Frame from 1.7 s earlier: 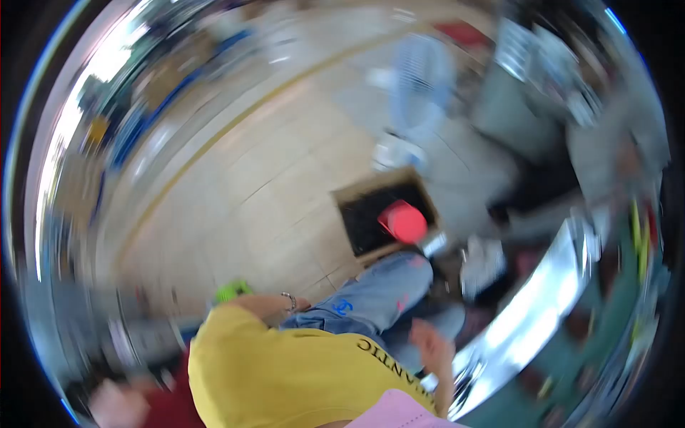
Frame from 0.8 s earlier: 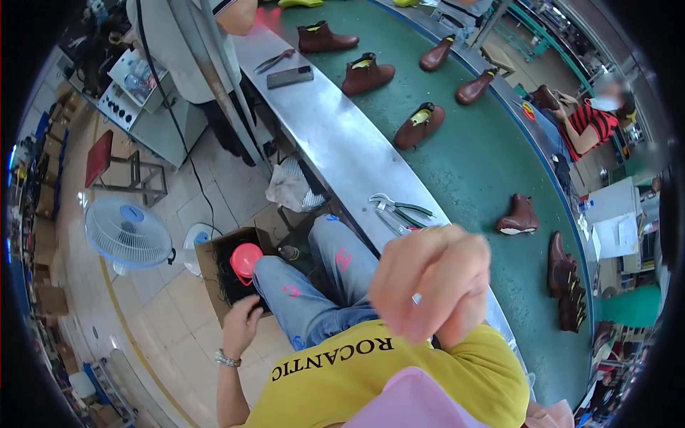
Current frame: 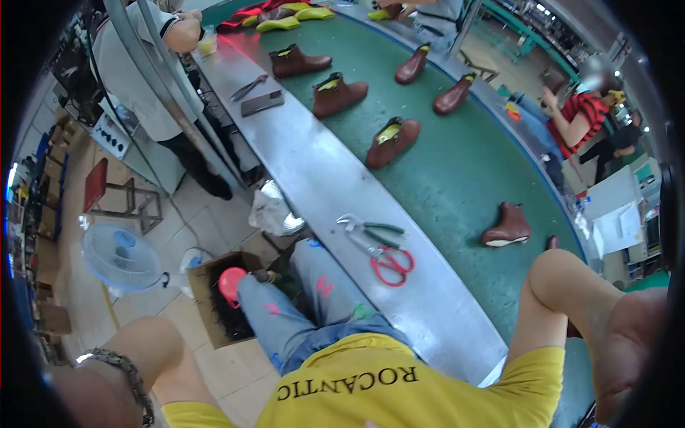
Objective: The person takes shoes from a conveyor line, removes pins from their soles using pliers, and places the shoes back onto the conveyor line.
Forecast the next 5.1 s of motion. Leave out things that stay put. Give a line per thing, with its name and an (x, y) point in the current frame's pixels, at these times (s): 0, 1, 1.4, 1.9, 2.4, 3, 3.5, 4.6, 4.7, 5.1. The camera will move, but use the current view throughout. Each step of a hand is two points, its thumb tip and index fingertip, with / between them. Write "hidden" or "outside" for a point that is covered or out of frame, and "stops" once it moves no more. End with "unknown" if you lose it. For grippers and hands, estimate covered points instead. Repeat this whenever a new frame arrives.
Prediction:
brown leather boot: (393, 142) (395, 142) (383, 146) (291, 277) (242, 297) (257, 315) (257, 310) stops
green-handled pliers: (369, 230) (369, 230) (369, 230) (369, 230) (354, 225) (372, 227) (269, 281) (237, 247) (254, 258) (241, 263)
right hand: (616, 376)/(621, 352) (373, 155)/(383, 141) (404, 109)/(401, 122) (262, 215)/(281, 234) (346, 225)/(347, 208) (350, 222)/(350, 220) (253, 298)/(254, 272) (239, 269)/(216, 241) (256, 271)/(233, 250) (244, 276)/(217, 252)

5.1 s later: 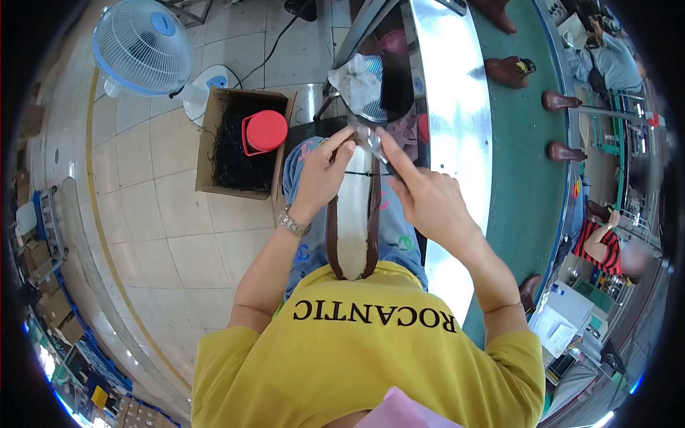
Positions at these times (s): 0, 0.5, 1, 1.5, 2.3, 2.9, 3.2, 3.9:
brown leather boot: (354, 209) (353, 206) (347, 209) (366, 212) (365, 229) (364, 219) (364, 219) (361, 213)
green-handled pliers: (380, 153) (454, 144) (466, 167) (466, 167) (466, 167) (466, 167) (467, 160) (372, 224)
red-handled scissors: (453, 220) (453, 220) (456, 219) (433, 251) (448, 243) stops
left hand: (352, 145)/(354, 129) (352, 204)/(337, 175) (333, 207)/(323, 220) (350, 218)/(340, 230) (369, 191)/(362, 172) (279, 213)/(274, 206) (211, 176)/(193, 169) (350, 229)/(339, 229)
right hand: (396, 182)/(387, 131) (451, 166)/(466, 136) (460, 233)/(471, 224) (439, 276)/(420, 263) (436, 249)/(440, 253) (473, 181)/(488, 170) (464, 162)/(468, 155) (400, 242)/(365, 215)

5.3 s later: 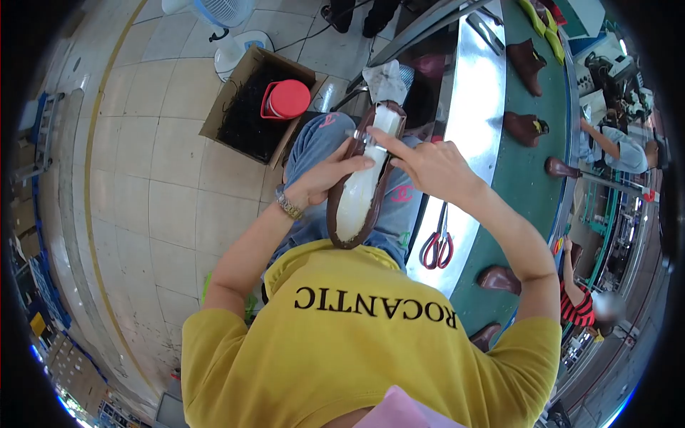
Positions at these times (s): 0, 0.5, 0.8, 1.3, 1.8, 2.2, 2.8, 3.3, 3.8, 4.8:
brown leather boot: (365, 177) (367, 176) (367, 176) (373, 169) (437, 161) (442, 131) (439, 150) (438, 144) (440, 139) (435, 135)
green-handled pliers: (379, 147) (371, 158) (360, 178) (349, 226) (447, 193) (468, 167) (461, 169) (493, 143) (474, 141) (459, 134)
left hand: (372, 162)/(370, 139) (352, 173)/(356, 160) (362, 190)/(351, 161) (364, 225)/(369, 210) (437, 177)/(451, 146) (452, 119)/(441, 110) (425, 164)/(452, 130) (428, 162)/(447, 132) (432, 155)/(449, 128) (410, 151)/(432, 115)
right hand: (398, 166)/(376, 128) (389, 179)/(372, 136) (394, 193)/(361, 154) (386, 238)/(353, 211) (443, 214)/(453, 179) (465, 178)/(466, 154) (455, 188)/(466, 162) (487, 165)/(499, 134) (470, 161)/(481, 133) (457, 159)/(471, 123)

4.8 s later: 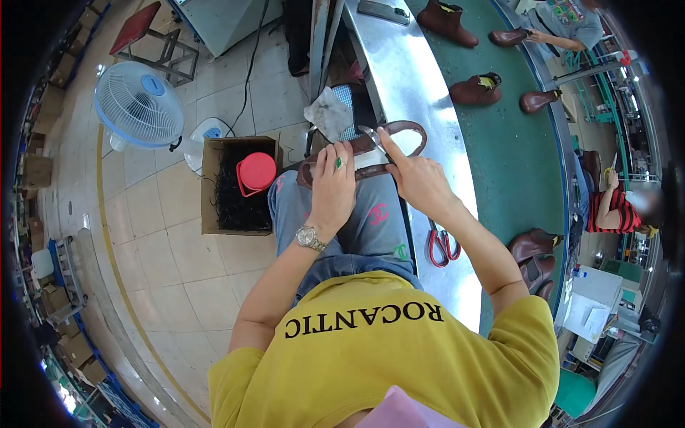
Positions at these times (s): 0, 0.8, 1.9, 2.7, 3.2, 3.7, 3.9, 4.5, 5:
brown leather boot: (364, 154) (364, 148) (334, 215) (291, 192) (350, 170) (510, 174) (523, 186) hidden hidden
green-handled pliers: (378, 144) (349, 156) (428, 174) (433, 171) stops
left hand: (351, 181)/(347, 141) (333, 187)/(322, 152) (344, 221)/(338, 203) (313, 239)/(258, 181) (371, 229)/(350, 178) unknown
right hand: (393, 166)/(385, 125) (358, 176)/(353, 133) (425, 188)/(431, 162) (398, 180)/(391, 161) (384, 242)/(395, 180) (504, 183)/(520, 189) (498, 154)/(511, 150) (482, 86)/(490, 82) (544, 80)/(543, 77)

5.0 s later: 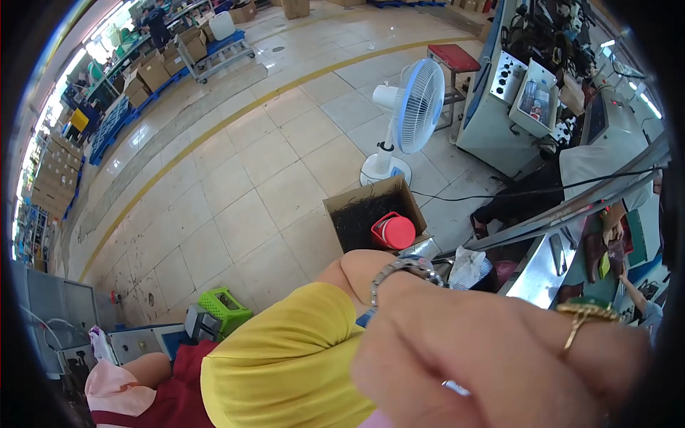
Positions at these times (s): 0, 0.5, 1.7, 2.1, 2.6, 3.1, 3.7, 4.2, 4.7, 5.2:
brown leather boot: (570, 293) (557, 347) (438, 268) (435, 303) (445, 305) (446, 302) (445, 301) (440, 305) (436, 309) (432, 310)
green-handled pliers: (477, 360) (477, 360) (482, 353) (485, 349) (469, 307) (472, 302) (481, 282) (504, 266) (482, 286) (494, 346)
thin black tie: hidden hidden (418, 273) (452, 286) stops
right hand: (583, 370)/(583, 370) (562, 348)/(557, 346) (473, 361)/(490, 359) (475, 357)/(485, 358) (465, 315)/(470, 299) (461, 313)/(475, 297) (472, 308)/(484, 283) (484, 286)/(511, 263) (471, 303)/(489, 279) (481, 358)/(498, 352)

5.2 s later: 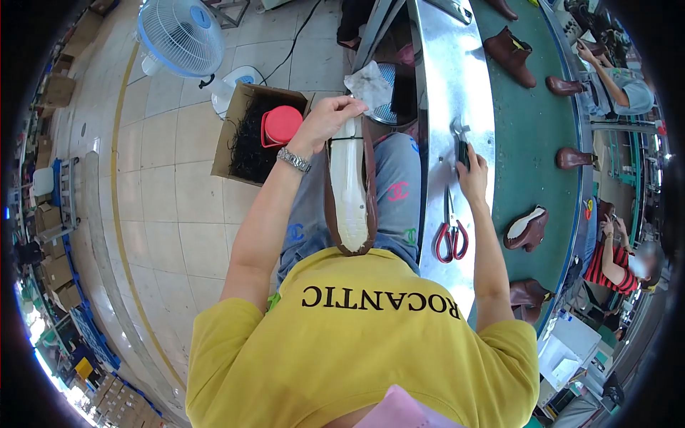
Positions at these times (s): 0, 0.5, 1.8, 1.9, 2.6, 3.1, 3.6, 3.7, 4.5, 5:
green-handled pliers: (461, 144) (466, 153) (466, 153) (466, 153) (462, 157) (341, 181) (351, 185) (356, 177) (328, 151) (322, 163)
red-handled scissors: (449, 232) (449, 235) (453, 217) (449, 215) (409, 221) stops
left hand: (362, 106)/(369, 109) (352, 116)/(350, 99) (360, 140)/(357, 135) (359, 142)/(355, 140) (248, 137)/(227, 127) (327, 187)/(320, 189) (330, 153)/(344, 142) (335, 153)/(343, 137) (340, 167)/(341, 145) (318, 182)/(332, 172)
right hand: (461, 161)/(473, 142) (442, 249)/(457, 243) (446, 227)/(459, 223) (457, 220)/(469, 212) (464, 153)/(459, 155) (375, 201)/(346, 168) (376, 204)/(354, 172) (390, 195)/(359, 164) (356, 159)/(324, 130) (354, 181)/(321, 147)

